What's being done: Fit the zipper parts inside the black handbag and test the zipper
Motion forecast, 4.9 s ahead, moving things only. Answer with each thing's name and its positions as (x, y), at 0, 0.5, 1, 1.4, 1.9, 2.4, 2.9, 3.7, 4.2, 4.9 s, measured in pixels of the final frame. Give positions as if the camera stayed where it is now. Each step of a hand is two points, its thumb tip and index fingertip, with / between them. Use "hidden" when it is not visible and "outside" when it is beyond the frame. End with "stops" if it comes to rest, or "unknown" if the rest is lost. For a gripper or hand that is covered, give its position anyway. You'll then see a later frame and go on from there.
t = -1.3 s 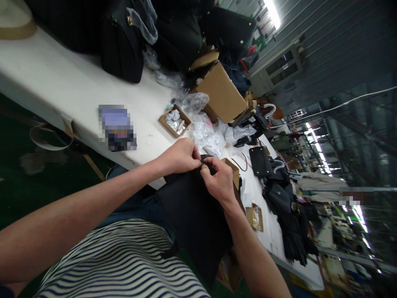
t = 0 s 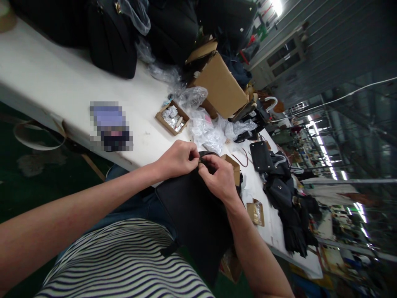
black handbag: (195, 212) (196, 211) (213, 211) (209, 216) (209, 213) stops
left hand: (195, 160)/(198, 162) (197, 161)/(200, 161) (204, 163)/(214, 162) (200, 170)/(202, 170) (203, 169)/(198, 175) (204, 168)/(197, 174) (202, 166)/(194, 169) (206, 168)/(203, 174) stops
right hand: (200, 164)/(199, 162) (202, 163)/(200, 160) (211, 167)/(207, 166) (206, 174)/(203, 173) (207, 179)/(207, 165) (217, 173)/(213, 185) (209, 167)/(204, 171) (213, 167)/(211, 181) (213, 172)/(213, 184) (210, 169)/(206, 177)

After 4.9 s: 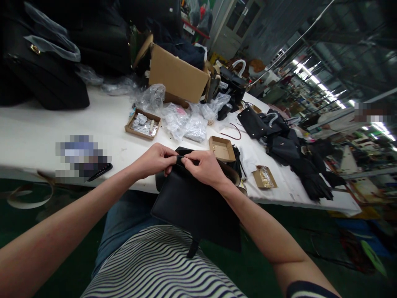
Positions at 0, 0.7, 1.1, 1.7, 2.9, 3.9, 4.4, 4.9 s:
black handbag: (197, 197) (198, 198) (198, 199) (199, 199) (199, 204) (201, 206) (204, 204) (206, 203)
left hand: (179, 163)/(183, 166) (178, 165)/(181, 169) (178, 167)/(181, 170) (177, 168)/(180, 172) (179, 170)/(183, 171) (184, 172)/(185, 176) (184, 170)/(183, 175) (181, 171)/(178, 174)
right hand: (184, 160)/(184, 167) (184, 162)/(188, 170) (185, 163)/(188, 171) (185, 164)/(184, 172) (187, 168)/(190, 173) (191, 169)/(188, 169) (190, 168)/(189, 169) (185, 168)/(182, 166)

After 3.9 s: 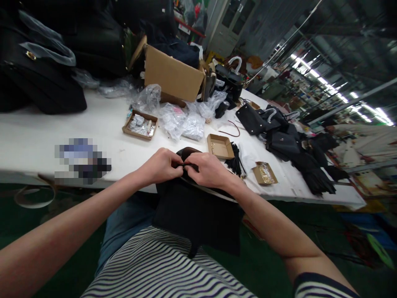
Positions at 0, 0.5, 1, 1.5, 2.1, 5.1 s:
black handbag: (198, 203) (201, 201) (203, 200) (205, 199) (207, 198) (196, 182)
left hand: (180, 170)/(181, 174) (180, 168)/(179, 173) (177, 169)/(175, 172) (179, 170)/(177, 172) (178, 170)/(176, 174) (172, 162)/(167, 162)
right hand: (187, 167)/(185, 167) (187, 166)/(185, 167) (181, 166)/(178, 164) (183, 170)/(180, 169) (182, 169)/(180, 170) (260, 176)/(262, 176)

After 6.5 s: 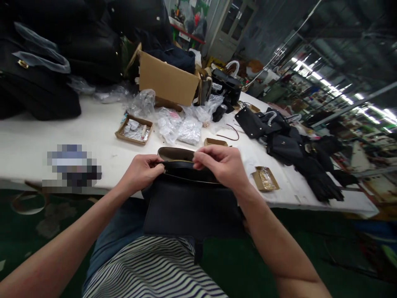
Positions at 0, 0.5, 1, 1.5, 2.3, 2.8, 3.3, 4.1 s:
black handbag: (194, 197) (181, 198) (173, 201) (173, 200) (171, 203) (166, 207) (168, 209) (171, 214)
gold zipper slider: (194, 160) (161, 166) (159, 167) (160, 167) (158, 168) (155, 172) (156, 173) hidden
left hand: (163, 168)/(165, 171) (159, 169)/(165, 170) (159, 169)/(164, 172) (158, 169)/(161, 173) (158, 171)/(163, 174) (154, 174)/(158, 178) (155, 173)/(154, 181) (157, 176)/(158, 184)
right hand: (196, 156)/(193, 158) (164, 166)/(159, 165) (163, 164)/(160, 168) (162, 165)/(162, 169) (161, 168)/(160, 170) (159, 170)/(158, 173) (161, 172)/(155, 170) (163, 176)/(156, 171)

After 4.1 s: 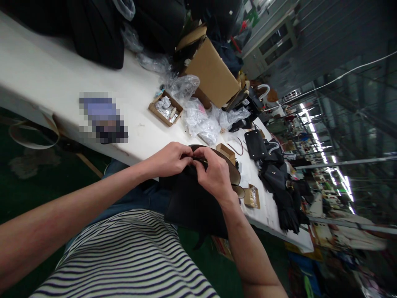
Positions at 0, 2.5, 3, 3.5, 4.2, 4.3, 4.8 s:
black handbag: (197, 197) hidden hidden (213, 193) (211, 196) (210, 193) (213, 197)

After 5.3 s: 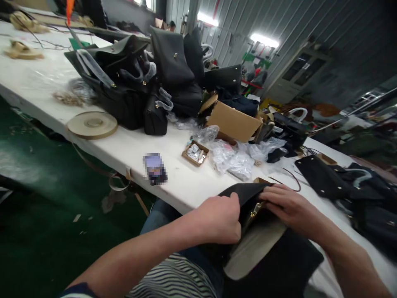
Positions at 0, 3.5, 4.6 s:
black handbag: (264, 244) (257, 230) (266, 220)
gold zipper slider: (256, 209) (251, 257) (249, 217)
left hand: (234, 222)/(236, 205) (225, 225)/(226, 203) (233, 209)/(231, 198)
right hand: (264, 199)/(256, 203) (285, 260)/(276, 245) (252, 224)/(248, 227)

